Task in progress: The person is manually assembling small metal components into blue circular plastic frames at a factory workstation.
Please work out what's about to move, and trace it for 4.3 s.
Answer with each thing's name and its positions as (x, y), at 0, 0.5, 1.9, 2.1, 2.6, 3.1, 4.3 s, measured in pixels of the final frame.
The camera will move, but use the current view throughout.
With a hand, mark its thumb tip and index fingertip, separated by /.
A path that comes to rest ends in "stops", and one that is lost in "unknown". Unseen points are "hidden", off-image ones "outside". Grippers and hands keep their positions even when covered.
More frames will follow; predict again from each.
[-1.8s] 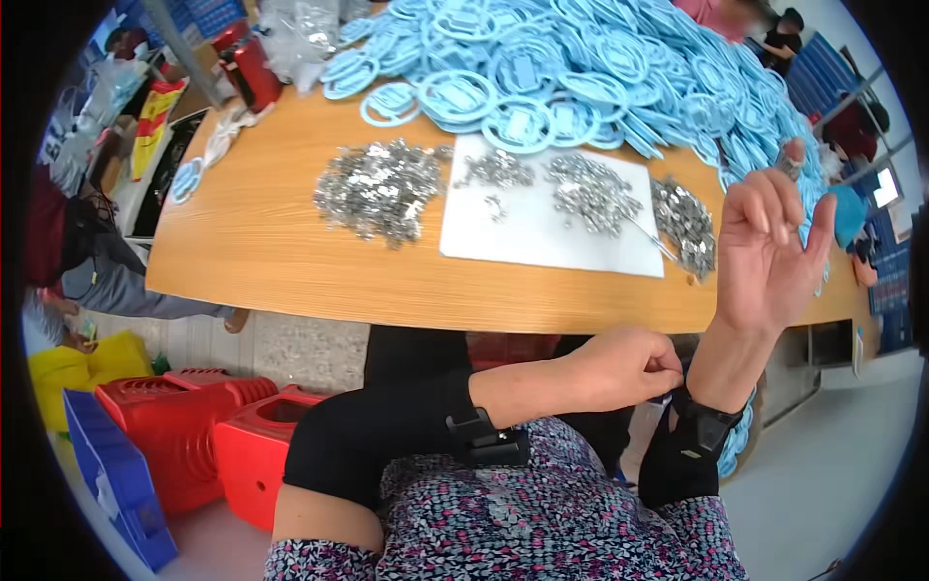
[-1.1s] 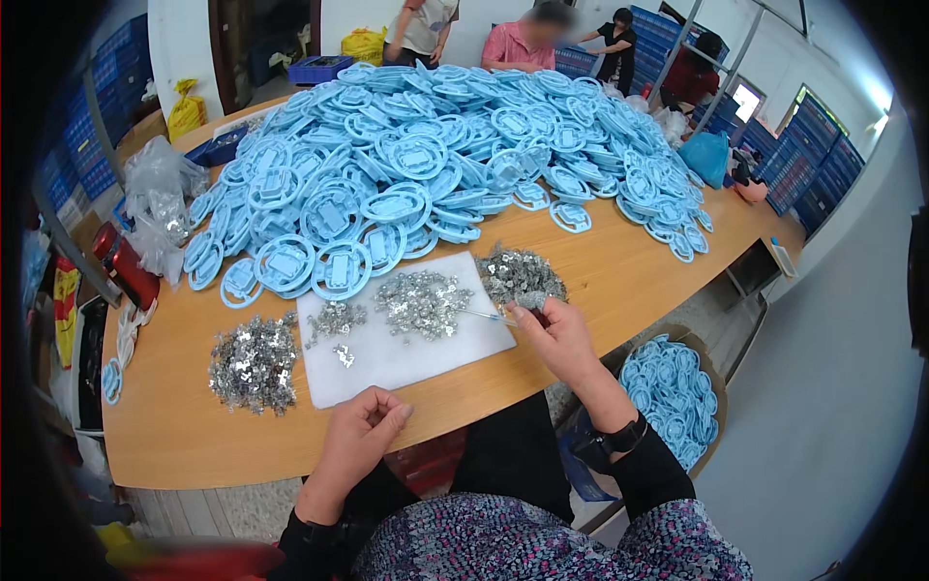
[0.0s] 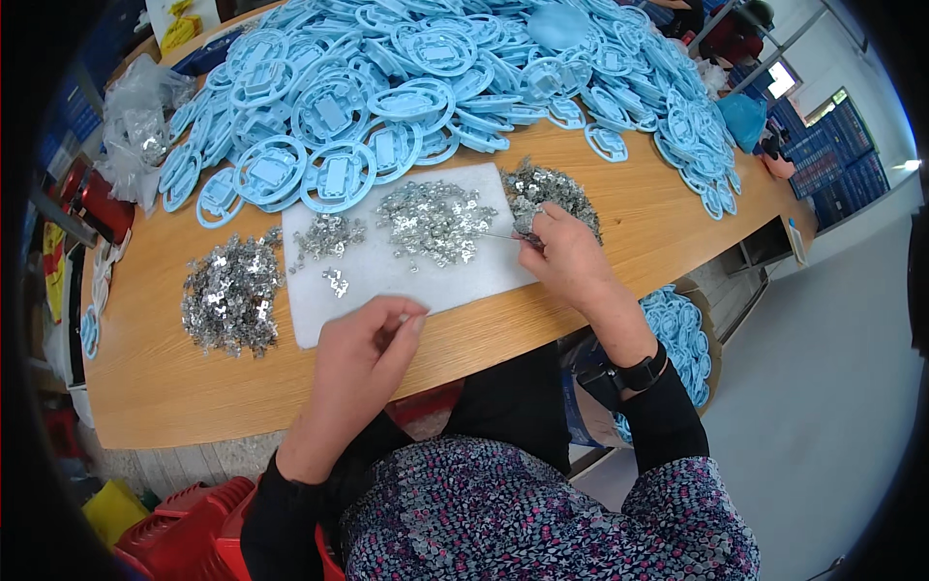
small red-handled screwdriver: (523, 238) (538, 242) (496, 274) (494, 293) (440, 291) (393, 266) (350, 279)
light blue circular plastic frame: (338, 176) (338, 176) (413, 309) (432, 344) (387, 343) (366, 371) (352, 373)
left hand: (416, 322)/(415, 312) (459, 238)/(457, 233) (365, 313)/(390, 320) (385, 337)/(405, 327) (348, 319)/(367, 303) (335, 334)/(354, 313) (316, 312)/(331, 305)
right hand: (525, 243)/(539, 239) (540, 249)/(550, 245) (479, 280)/(460, 275) (474, 304)/(461, 307) (420, 305)/(423, 319) (379, 276)/(397, 273) (338, 300)/(352, 303)

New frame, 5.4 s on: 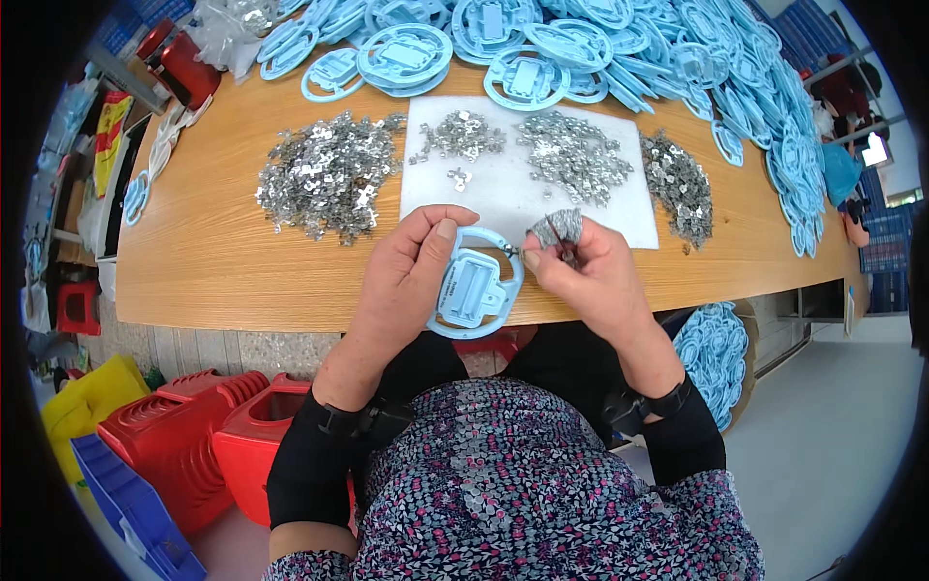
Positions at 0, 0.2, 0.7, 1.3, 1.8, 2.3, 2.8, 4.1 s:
small red-handled screwdriver: (566, 250) (541, 256) (517, 254) (518, 249) (524, 240) (514, 256) hidden (514, 261)
left hand: (449, 226)/(470, 222) (445, 225)/(466, 221) (450, 228)/(465, 220) (465, 240)/(469, 222) (450, 230)/(468, 223) (472, 248)/(471, 222) (456, 232)/(467, 221) (457, 230)/(470, 222)
right hand: (522, 256)/(524, 248) (506, 258)/(508, 252) (502, 263)/(522, 262) (504, 255)/(526, 255) (495, 254)/(509, 255) (511, 273)/(526, 267) (542, 285)/(501, 252) (534, 276)/(547, 277)

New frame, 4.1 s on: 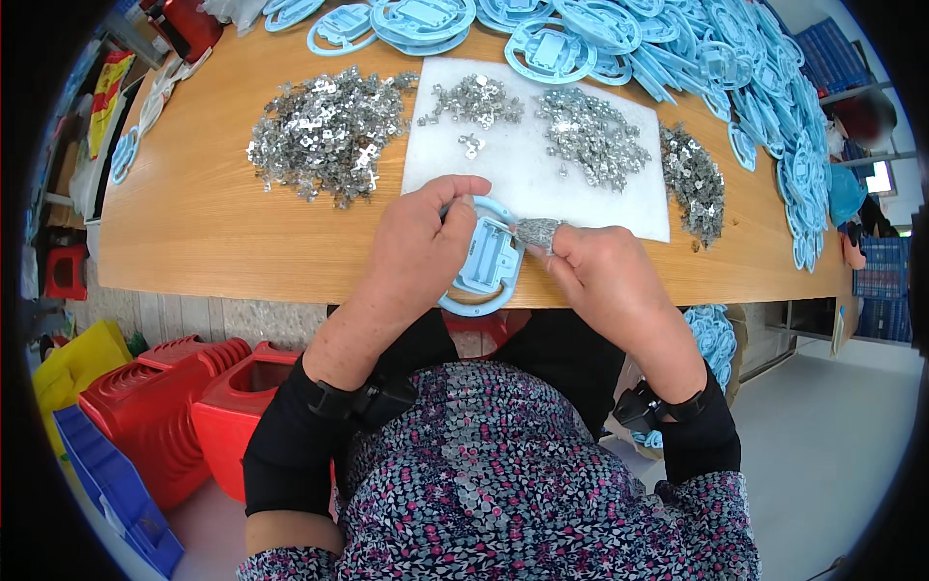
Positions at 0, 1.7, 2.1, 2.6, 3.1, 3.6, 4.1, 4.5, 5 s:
small red-handled screwdriver: (523, 240) (600, 293) (703, 262) (701, 250) (633, 267) (596, 225) (617, 228) (570, 235) (609, 234)
light blue circular plastic frame: (479, 256) (528, 249) (509, 276) (512, 276) (549, 282) (534, 284) (521, 247) stops
left hand: (464, 202)/(478, 196) (496, 238)/(501, 197) (513, 246)/(519, 214) (510, 242)/(512, 231) (554, 253)/(561, 249) (548, 248)/(539, 250) (517, 226)/(522, 214) (515, 232)/(511, 199) (511, 232)/(507, 188)
right hand: (543, 258)/(556, 260) (551, 300)/(548, 255) (682, 246)/(684, 237) (685, 235)/(687, 235) (598, 271)/(610, 277) (563, 239)/(557, 232) (584, 229)/(598, 245) (554, 241)/(580, 251) (583, 237)/(591, 204)

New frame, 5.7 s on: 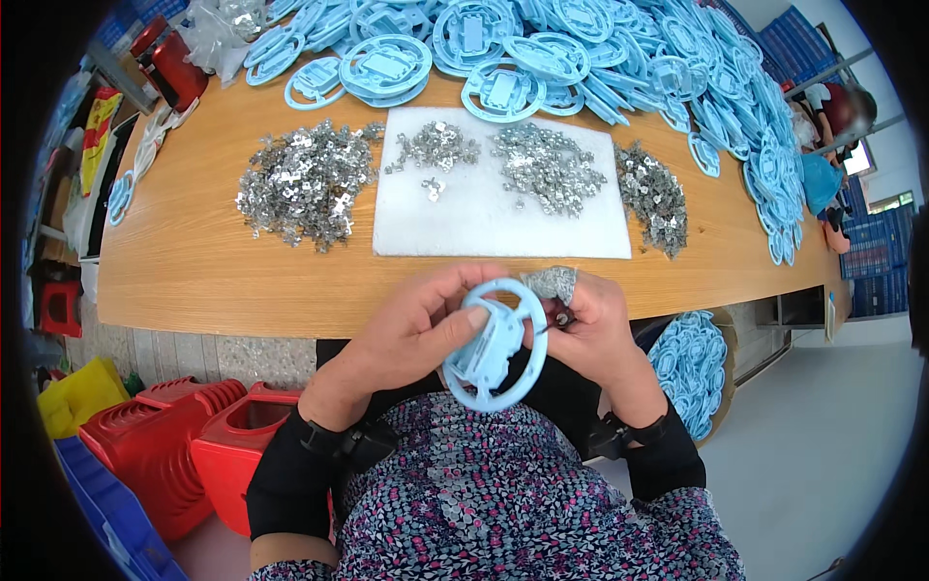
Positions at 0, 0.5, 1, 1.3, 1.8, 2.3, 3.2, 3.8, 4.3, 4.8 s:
small red-handled screwdriver: (556, 318) (575, 218) (547, 212) (534, 256) (541, 242) (503, 253) (463, 250) (442, 259) (497, 265) hidden
light blue circular plastic frame: (493, 346) (455, 294) (453, 287) (477, 323) (469, 303) (448, 284) stops
left hand: (485, 314)/(504, 278) (444, 267)/(447, 238) (442, 234)/(452, 232) (485, 250)/(495, 263) (492, 261)/(486, 264) (425, 234)/(444, 228) (421, 237)/(439, 226) (434, 230)/(448, 226) stops
right hand: (516, 327)/(519, 300) (552, 225)/(573, 229) (528, 212)/(547, 218) (507, 256)/(510, 245) (511, 258)/(514, 261) (480, 258)/(508, 265) (472, 261)/(491, 260) (474, 272)/(476, 264) (521, 287)/(506, 261) (514, 286)/(520, 288)

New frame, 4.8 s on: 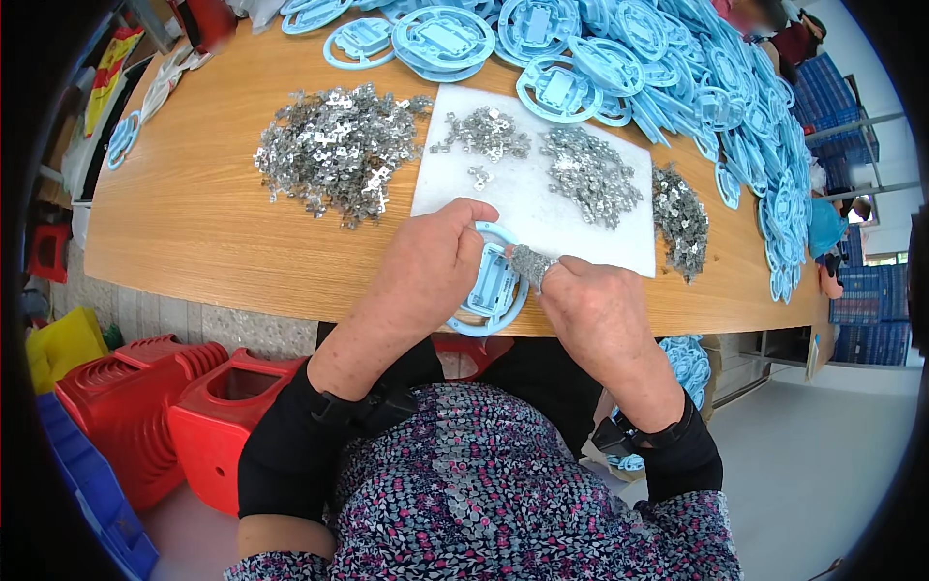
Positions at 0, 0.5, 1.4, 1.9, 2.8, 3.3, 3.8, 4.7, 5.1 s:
small red-handled screwdriver: hidden hidden (588, 292) (574, 270) hidden hidden hidden (549, 207) (509, 176)
light blue circular plastic frame: (482, 279) (483, 277) (484, 286) (486, 297) (649, 346) hidden hidden hidden hidden
light blue circular plastic frame: (559, 90) (559, 90) (559, 90) (559, 90) hidden hidden (558, 91) (435, 272) (445, 301)
left hand: (469, 223)/(486, 216) (464, 219)/(479, 214) (497, 260)/(531, 254) (513, 280)/(547, 269) (581, 320)/(575, 319) (569, 316)/(561, 306) (558, 107)/(533, 70) (405, 222)/(436, 190) (435, 238)/(460, 233)
right hand: (550, 289)/(556, 292) (547, 275)/(547, 268) (571, 279)/(559, 242) (538, 290)/(531, 271) (675, 353)/(664, 359) (672, 394)/(661, 389) (623, 314)/(629, 296) (540, 214)/(540, 201) (495, 183)/(519, 182)

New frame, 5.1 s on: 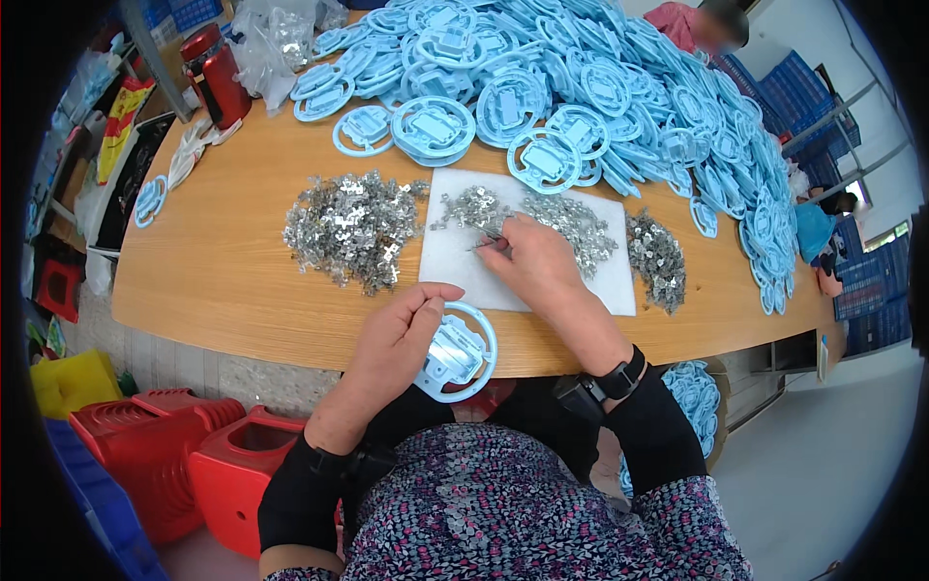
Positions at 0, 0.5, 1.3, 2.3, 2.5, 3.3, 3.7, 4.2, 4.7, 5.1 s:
small red-handled screwdriver: (496, 244) (505, 245) (522, 309) (569, 298) (575, 299) (548, 304) (539, 301) (547, 304) (535, 309) (519, 311)
light blue circular plastic frame: (450, 352) (454, 342) (465, 352) (507, 328) stops
left hand: (438, 302)/(458, 296) (454, 294)/(466, 295) (478, 282)/(483, 307) (493, 299)/(489, 287) (489, 304)/(480, 289) (506, 324)/(485, 286) stops
right hand: (485, 251)/(506, 248) (492, 250)/(522, 253) (508, 300)/(520, 290) (538, 319)/(526, 306) (546, 316)/(532, 302) (527, 307)/(536, 302) (529, 311)/(550, 312) (545, 315)/(550, 306) (547, 326)/(559, 329) (547, 328)/(555, 328)

